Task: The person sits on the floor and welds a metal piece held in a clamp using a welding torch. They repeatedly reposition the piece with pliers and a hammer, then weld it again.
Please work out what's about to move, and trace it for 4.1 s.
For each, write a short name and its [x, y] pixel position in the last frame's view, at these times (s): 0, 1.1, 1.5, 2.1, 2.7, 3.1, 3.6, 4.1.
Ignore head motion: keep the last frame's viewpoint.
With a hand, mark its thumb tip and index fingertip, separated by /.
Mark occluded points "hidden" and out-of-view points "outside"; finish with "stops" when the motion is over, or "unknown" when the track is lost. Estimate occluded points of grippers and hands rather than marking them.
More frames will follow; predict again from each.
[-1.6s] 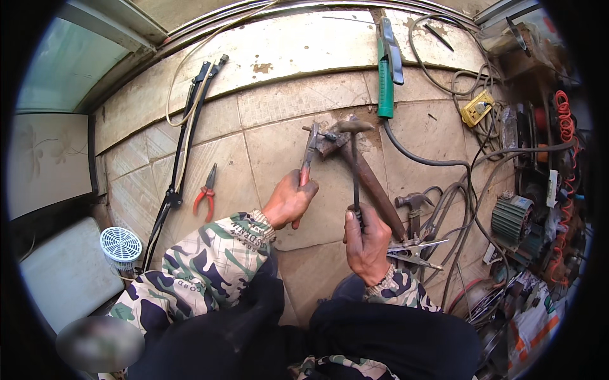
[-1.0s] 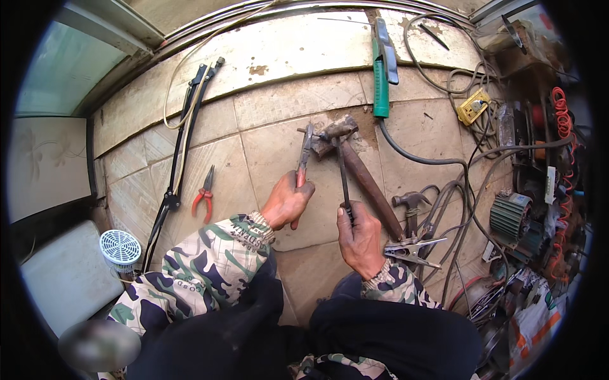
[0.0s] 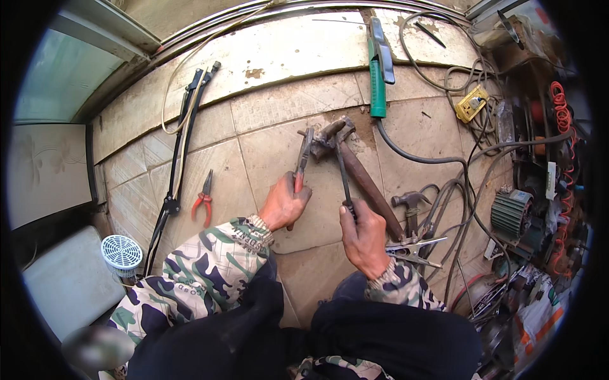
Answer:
chipping hammer with spring handle: [344, 173] [349, 183] [334, 181] [363, 186] [377, 233] [406, 263] [404, 256] [344, 261]
red-handled combination pliers: [300, 173] [299, 170] [302, 171] [294, 170] [296, 183] [303, 188] [304, 192] [294, 188]
small metal rod workpiece: [314, 139] [318, 133] [317, 134] [311, 135] [311, 149] [321, 152] [328, 157] [313, 148]
left hand: [307, 185]/[298, 188] [306, 183]/[295, 190] [314, 177]/[299, 194] [297, 189]/[293, 187] [304, 210]/[302, 204] [307, 213]/[304, 206] [304, 209]/[298, 200] [305, 208]/[298, 202]
right hand: [344, 210]/[347, 205] [344, 216]/[348, 209] [341, 213]/[345, 209] [350, 219]/[352, 221] [353, 245]/[348, 249] [366, 256]/[355, 260] [365, 251]/[358, 253] [327, 257]/[321, 263]

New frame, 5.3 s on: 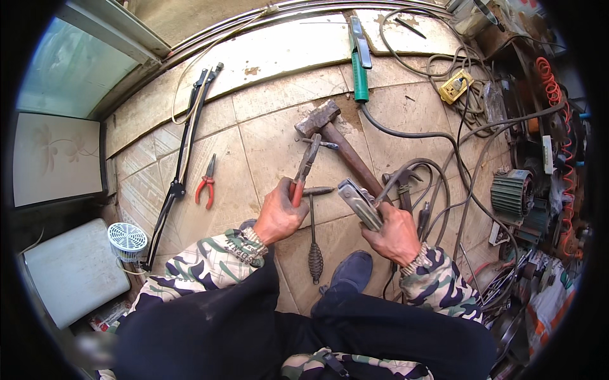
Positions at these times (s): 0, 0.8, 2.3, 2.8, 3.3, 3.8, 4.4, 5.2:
red-handled combination pliers: [301, 179] [301, 178] [302, 170] [285, 159] [289, 148] [293, 157] [287, 152] [292, 147]
small metal rod workpiece: [322, 143] [320, 159] [316, 152] [299, 140] [300, 135] [305, 144] [299, 130] [303, 126]
metal ground clamp with cable: [360, 203] [325, 193] [306, 199] [279, 186] [290, 175] [291, 183] [289, 174] [296, 163]
green welding electrode holder: [360, 60] [360, 60] [360, 60] [360, 60] [360, 60] [360, 59] [453, 145] [382, 200]
left hand: [302, 199]/[293, 193] [299, 197]/[285, 181] [312, 203]/[303, 184] [288, 182]/[290, 170] [282, 183]/[279, 170] [282, 196]/[278, 178] [284, 181]/[284, 170] [288, 173]/[289, 172]
right hand: [368, 227]/[379, 212] [328, 224]/[353, 218] [296, 251]/[321, 207] [291, 256]/[304, 210] [404, 149]/[414, 140] [352, 78]/[366, 81] [431, 170]/[433, 163] [369, 228]/[370, 212]

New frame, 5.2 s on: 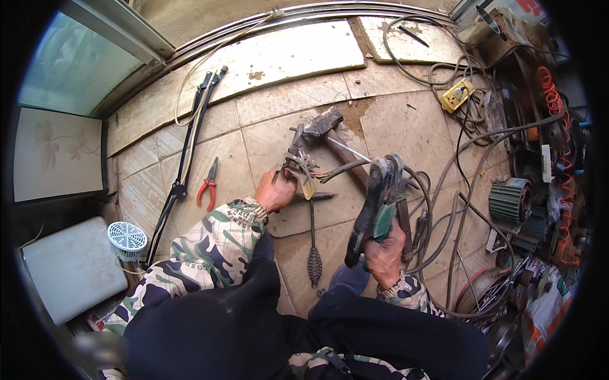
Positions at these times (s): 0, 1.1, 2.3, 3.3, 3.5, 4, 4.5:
chipping hammer with spring handle: [313, 236] [313, 236] [313, 236] [313, 236] [312, 233] [359, 234] [346, 155]
green welding electrode holder: [382, 207] [359, 188] [377, 188] [434, 156] stops
left hand: [289, 178]/[291, 176] [288, 174]/[290, 174] [284, 184]/[279, 167] [281, 182]/[278, 165] [283, 182]/[278, 168] [286, 177]/[280, 163] [283, 178]/[279, 162]
right hand: [368, 233]/[369, 218] [350, 213]/[355, 199] [371, 204]/[366, 194] [318, 262]/[337, 252] [302, 266]/[320, 257] [362, 276]/[369, 266] [347, 191]/[356, 192]

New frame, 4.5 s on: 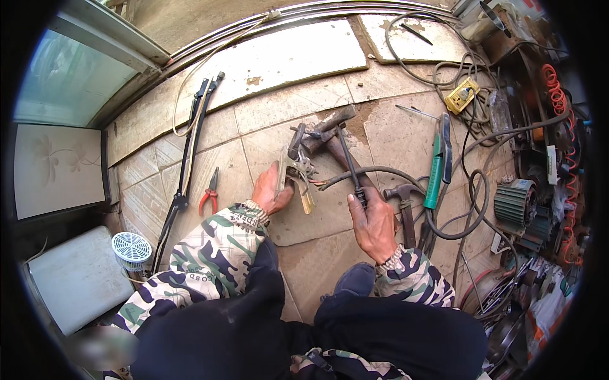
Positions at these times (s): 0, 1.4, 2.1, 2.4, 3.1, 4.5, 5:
chipping hammer with spring handle: [350, 165] [349, 170] [351, 168] [347, 169] [347, 171] [352, 170] [365, 162]

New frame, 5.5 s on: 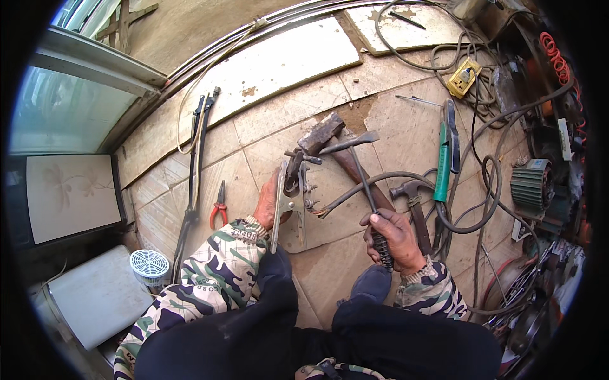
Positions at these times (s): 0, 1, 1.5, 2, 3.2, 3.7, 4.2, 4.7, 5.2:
chipping hammer with spring handle: [365, 185] [368, 184] [366, 184] [361, 176] [370, 171] [374, 165] [355, 165] [365, 156] [368, 154]
red-handled combination pliers: [292, 176] [290, 169] [288, 146] [287, 150] [295, 150] [286, 142] stops
small metal rod workpiece: [304, 158] [306, 154] [306, 132] [304, 130] [314, 143] [309, 127] stops
metal ground clamp with cable: [290, 201] [289, 195] [291, 176] [286, 173] [295, 178] [291, 168] stops
left hand: [295, 184]/[295, 168] [292, 188]/[278, 178] [287, 171]/[271, 162] [283, 176]/[280, 160] [273, 166]/[272, 156] [277, 160]/[270, 150] [275, 161]/[268, 151] [276, 161]/[268, 151] [276, 164]/[269, 146]
right hand: [372, 215]/[363, 226] [370, 221]/[366, 230] [367, 222]/[368, 233] [362, 214]/[367, 225] [365, 212]/[365, 218] [368, 205]/[365, 208] [356, 201]/[353, 200] [361, 193]/[360, 200] [365, 194]/[361, 192]

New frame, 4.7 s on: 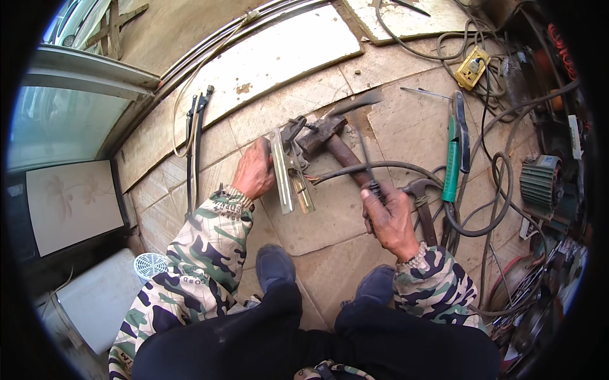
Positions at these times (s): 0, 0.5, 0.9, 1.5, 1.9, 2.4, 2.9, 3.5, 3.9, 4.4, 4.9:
chipping hammer with spring handle: [365, 154] [369, 151] [372, 162] [374, 185] [363, 203] [377, 196] [356, 169] stops
red-handled combination pliers: [286, 139] [286, 139] [295, 153] [291, 162] [290, 167] [286, 152] [288, 156] stops
small metal rod workpiece: [306, 124] [305, 125] [314, 137] [309, 147] [308, 145] [300, 132] stops
metal ground clamp with cable: [290, 168] [288, 168] [294, 177] [290, 191] [285, 192] [283, 167] [289, 178] stops
left hand: [274, 160]/[266, 150] [274, 162]/[267, 144] [279, 174]/[278, 165] [285, 174]/[289, 166] [285, 172]/[295, 161] [288, 179]/[283, 180] [289, 183]/[295, 179] [288, 178]/[297, 171] [291, 181]/[299, 169] [290, 180]/[298, 171] [293, 185]/[299, 175]
right hand: [362, 194]/[361, 201] [366, 195]/[362, 192] [370, 205]/[369, 205] [380, 216]/[369, 222] [373, 235]/[364, 242] [377, 229]/[376, 239] [360, 206]/[364, 217] [359, 198]/[363, 211] [358, 197]/[362, 210] [358, 197]/[365, 207] [358, 202]/[364, 204]

